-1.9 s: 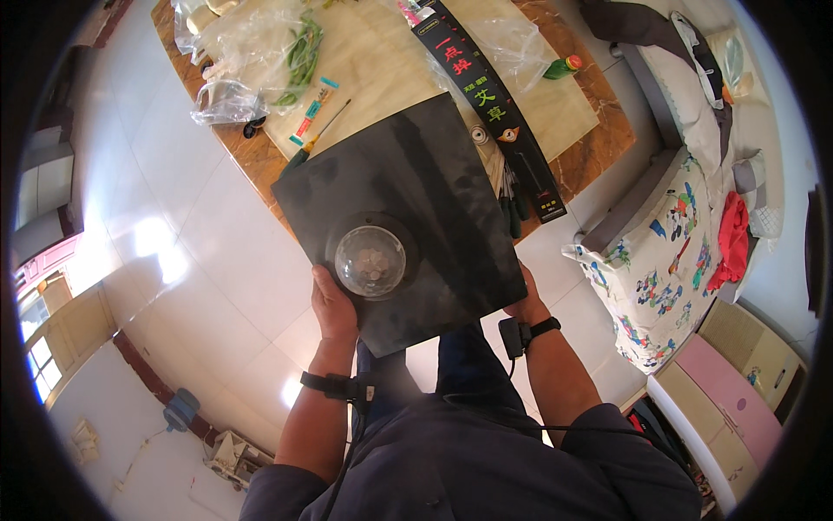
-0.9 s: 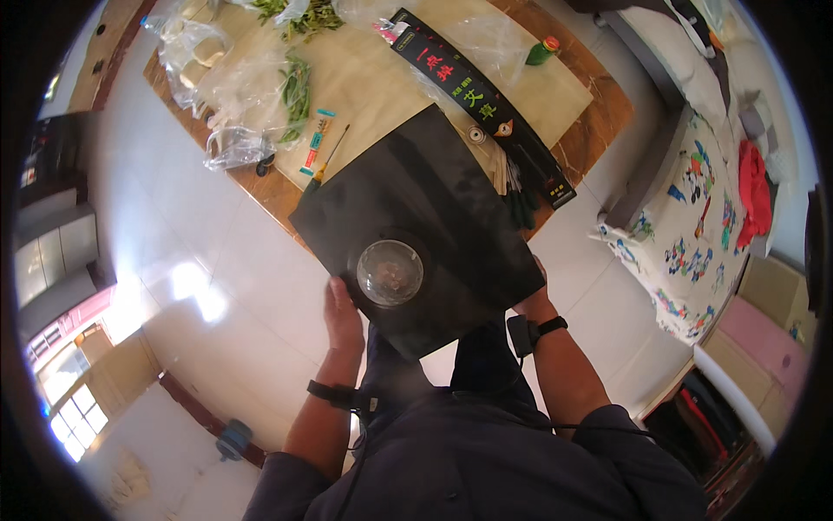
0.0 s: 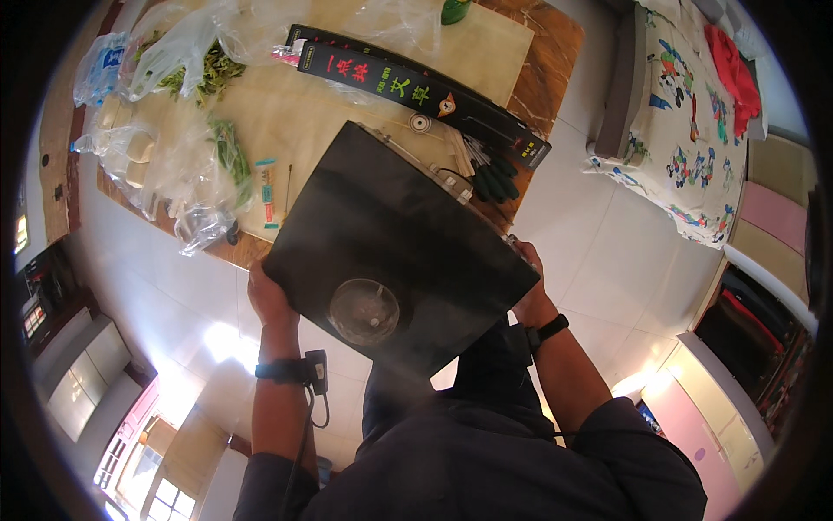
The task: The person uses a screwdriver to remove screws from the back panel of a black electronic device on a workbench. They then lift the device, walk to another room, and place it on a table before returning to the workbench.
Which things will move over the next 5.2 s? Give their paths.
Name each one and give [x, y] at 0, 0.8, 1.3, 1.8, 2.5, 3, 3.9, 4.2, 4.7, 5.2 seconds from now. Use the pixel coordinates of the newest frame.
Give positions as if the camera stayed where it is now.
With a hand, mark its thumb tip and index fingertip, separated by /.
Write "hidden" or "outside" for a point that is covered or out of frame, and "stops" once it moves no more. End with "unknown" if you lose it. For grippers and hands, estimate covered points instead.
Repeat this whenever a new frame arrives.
black electronic device with a clear dome light: [394, 250] [385, 270] [360, 304] [339, 386] [279, 461] [259, 462] [208, 457] [197, 454] [169, 441] [156, 432]
left hand: [254, 260]/[274, 253] [240, 272]/[259, 265] [224, 302]/[240, 292] [248, 411]/[255, 394] [279, 476]/[275, 465] [280, 493]/[276, 484] [240, 483]/[236, 475] [227, 483]/[223, 475] [211, 475]/[206, 468] [186, 453]/[182, 448]
right hand: [522, 239]/[497, 238] [511, 259]/[486, 264] [505, 300]/[474, 298] [458, 355]/[425, 357] [272, 461]/[273, 450] [222, 430]/[228, 426] [161, 433]/[167, 429] [151, 423]/[158, 423] [129, 415]/[133, 413] [119, 409]/[125, 410]

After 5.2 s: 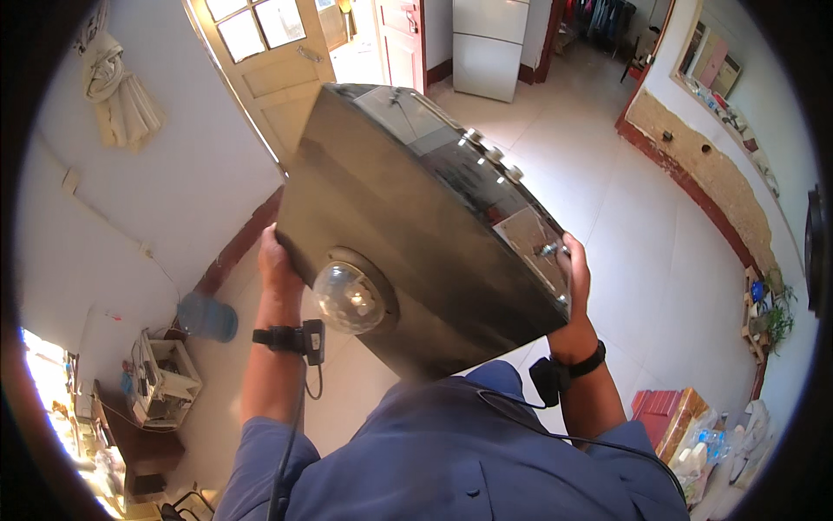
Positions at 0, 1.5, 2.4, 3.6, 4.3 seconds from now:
black electronic device with a clear dome light: [414, 237] [413, 25] [373, 4] outside outside
left hand: [279, 218]/[297, 212] [341, 35]/[349, 32] [321, 35]/[326, 31] outside outside
right hand: [577, 237]/[549, 234] [477, 17]/[475, 19] outside outside outside

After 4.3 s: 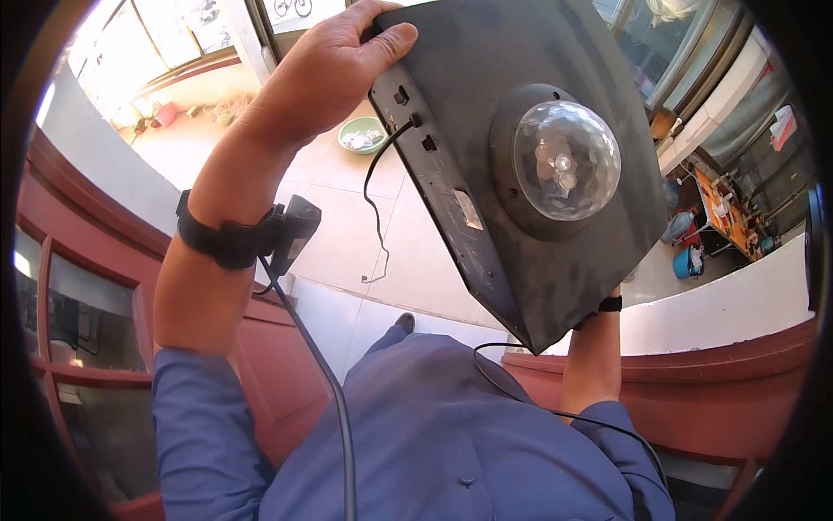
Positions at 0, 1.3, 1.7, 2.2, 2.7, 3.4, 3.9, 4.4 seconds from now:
black electronic device with a clear dome light: [521, 163] [606, 138] [657, 161] [718, 198] [751, 216] [774, 243] [781, 256] [782, 256]
left hand: [404, 31]/[410, 20] [556, 43]/[555, 49] [630, 78]/[629, 85] [704, 117]/[701, 124] [742, 143]/[740, 149] [770, 172]/[769, 176] [780, 199]/[778, 201] [781, 207]/[779, 207]
right hand: [622, 190]/[593, 175] [657, 220]/[651, 208] unknown

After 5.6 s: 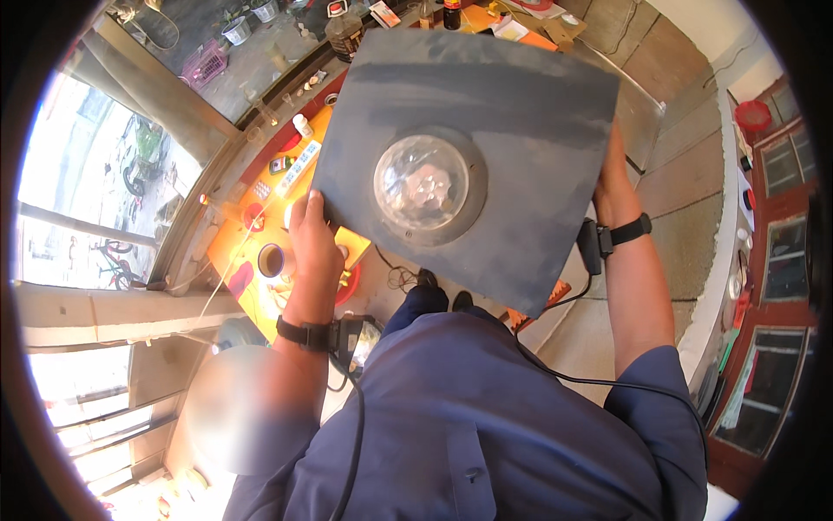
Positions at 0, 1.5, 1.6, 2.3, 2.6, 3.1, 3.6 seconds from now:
black electronic device with a clear dome light: [466, 163] [404, 163] [403, 162] [395, 150] [396, 146] [395, 133] [406, 152]
left hand: [311, 194]/[322, 190] [366, 239]/[369, 241] [367, 237]/[370, 240] [370, 221]/[371, 226] [374, 216]/[373, 219] [388, 197]/[378, 199] [391, 215]/[387, 218]
right hand: [594, 97]/[565, 97] [427, 100]/[415, 120] [426, 98]/[414, 119] [413, 90]/[404, 110] [444, 102]/[437, 115] [460, 103]/[458, 101] [491, 106]/[474, 107]

